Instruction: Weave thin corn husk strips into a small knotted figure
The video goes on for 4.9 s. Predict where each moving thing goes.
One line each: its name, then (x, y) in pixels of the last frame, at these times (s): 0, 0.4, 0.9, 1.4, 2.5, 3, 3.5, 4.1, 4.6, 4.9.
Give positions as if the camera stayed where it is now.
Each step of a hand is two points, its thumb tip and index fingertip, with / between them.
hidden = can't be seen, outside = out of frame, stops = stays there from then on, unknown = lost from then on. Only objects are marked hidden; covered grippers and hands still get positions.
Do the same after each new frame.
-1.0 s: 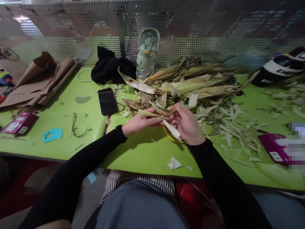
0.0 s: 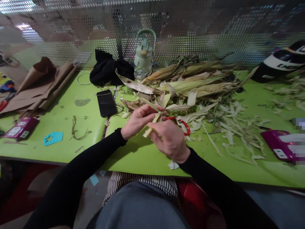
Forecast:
knotted corn husk strip figure: (160, 114) (159, 113) (161, 121) (164, 127) (163, 119) (167, 125) (166, 127) (165, 122) (170, 131) (168, 124)
left hand: (161, 114)/(162, 111) (160, 116)/(162, 110) (166, 123)/(167, 122) (167, 132)/(167, 127) (164, 125)/(162, 117) (166, 128)/(165, 122) (165, 131)/(171, 128) (166, 125)/(165, 119) (166, 133)/(170, 132) (164, 126)/(164, 117)
right hand: (150, 130)/(148, 126) (160, 119)/(162, 131) (154, 132)/(160, 145) (165, 115)/(167, 120) (181, 118)/(181, 124) (189, 113)/(188, 112) (154, 138)/(148, 139) (175, 115)/(168, 112) (176, 115)/(170, 118) (181, 111)/(169, 118)

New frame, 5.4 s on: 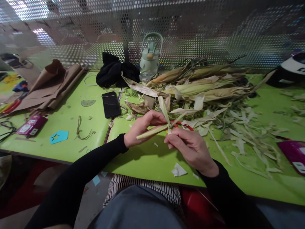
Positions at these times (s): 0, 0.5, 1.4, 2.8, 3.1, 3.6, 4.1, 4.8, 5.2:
knotted corn husk strip figure: (169, 126) (159, 117) (161, 127) (162, 126) (163, 127) (158, 120) (166, 130) (162, 122) (163, 123)
left hand: (165, 129)/(162, 120) (157, 117)/(162, 119) (168, 130)/(166, 125) (162, 124)/(161, 122) (164, 131)/(162, 124) (159, 120)/(157, 115) (168, 141)/(166, 138) (162, 120)/(160, 117) (162, 121)/(161, 118)
right hand: (166, 133)/(167, 145) (182, 117)/(180, 117) (162, 132)/(158, 129) (165, 128)/(162, 128) (164, 126)/(165, 126) (166, 131)/(158, 128) (168, 125)/(167, 123) (164, 127)/(168, 121) (166, 126)/(165, 125)

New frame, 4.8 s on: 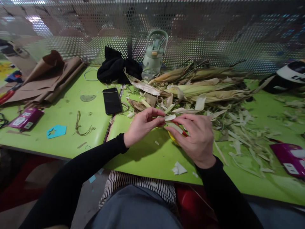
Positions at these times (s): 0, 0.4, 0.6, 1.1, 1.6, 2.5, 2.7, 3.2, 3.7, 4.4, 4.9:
knotted corn husk strip figure: (165, 121) (166, 122) (165, 120) (163, 126) (168, 122) (168, 124) (165, 123) (170, 126) (165, 130) (163, 128) (165, 130)
left hand: (166, 119)/(163, 115) (166, 119)/(164, 117) (163, 118)/(161, 116) (166, 131)/(165, 129) (168, 124)/(166, 123) (169, 125)/(168, 123) (170, 130)/(168, 130) (170, 139)/(166, 137) (165, 127)/(160, 126) (163, 125)/(162, 124) (165, 134)/(166, 126)
right hand: (167, 125)/(171, 120) (169, 124)/(168, 123) (165, 128)/(165, 127) (167, 125)/(168, 124) (169, 122)/(168, 121) (173, 125)/(167, 122) (171, 122)/(166, 119) (168, 124)/(163, 125) (167, 131)/(159, 126) (166, 129)/(164, 129) (168, 130)/(165, 130)

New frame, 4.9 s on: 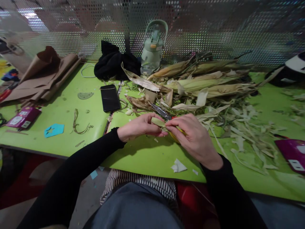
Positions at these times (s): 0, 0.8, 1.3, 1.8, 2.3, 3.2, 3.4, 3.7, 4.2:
knotted corn husk strip figure: (164, 127) (167, 130) (168, 125) (166, 121) (166, 121) (170, 115) (170, 115) (169, 118) (168, 123)
left hand: (164, 131)/(165, 123) (170, 135)/(167, 126) (169, 130)/(164, 122) (170, 127)/(167, 118) (172, 126)/(170, 116) (171, 119)/(171, 109) (171, 119)/(171, 108) (170, 118)/(169, 108) (173, 126)/(171, 115)
right hand: (167, 127)/(165, 126) (171, 129)/(166, 128) (174, 122)/(170, 123) (171, 127)/(166, 124) (171, 126)/(168, 122) (164, 124)/(163, 129) (163, 125)/(165, 133) (157, 133)/(160, 142) (173, 120)/(173, 131)

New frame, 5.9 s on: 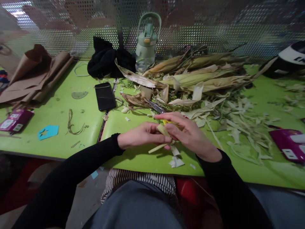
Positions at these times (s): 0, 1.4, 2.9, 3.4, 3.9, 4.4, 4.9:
knotted corn husk strip figure: (168, 139) (169, 133) (161, 116) (164, 127) (161, 113) (163, 96) (166, 109)
left hand: (175, 142)/(172, 144) (171, 126)/(177, 131) (166, 122)/(164, 111) (168, 132)/(167, 125) (159, 118)/(168, 116) (162, 100)/(159, 99) (166, 111)/(159, 118)
right hand: (161, 125)/(155, 121) (172, 114)/(177, 126) (164, 123)/(168, 133) (175, 130)/(182, 145) (159, 119)/(159, 120) (164, 98)/(164, 101) (166, 99)/(173, 110)

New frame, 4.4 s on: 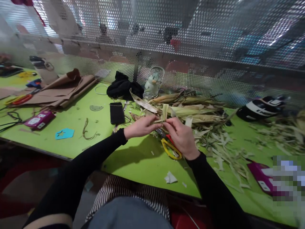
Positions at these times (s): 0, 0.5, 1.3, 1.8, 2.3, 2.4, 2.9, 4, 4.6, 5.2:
knotted corn husk strip figure: (163, 121) (164, 130) (167, 133) (168, 132) (165, 129) (165, 128) (165, 125) (160, 130) (160, 130) (156, 123)
left hand: (162, 123)/(160, 122) (164, 132)/(158, 138) (166, 135)/(165, 144) (165, 134)/(166, 131) (163, 131)/(162, 129) (163, 130)/(160, 130) (163, 129)/(160, 133) (163, 130)/(163, 129) (162, 134)/(164, 130) (154, 125)/(161, 123)
right hand: (163, 123)/(163, 125) (165, 124)/(169, 133) (168, 123)/(172, 133) (165, 136)/(163, 136) (165, 132)/(165, 126) (165, 131)/(164, 127) (166, 127)/(160, 129) (162, 130)/(164, 137) (165, 127)/(165, 131) (171, 126)/(170, 125)

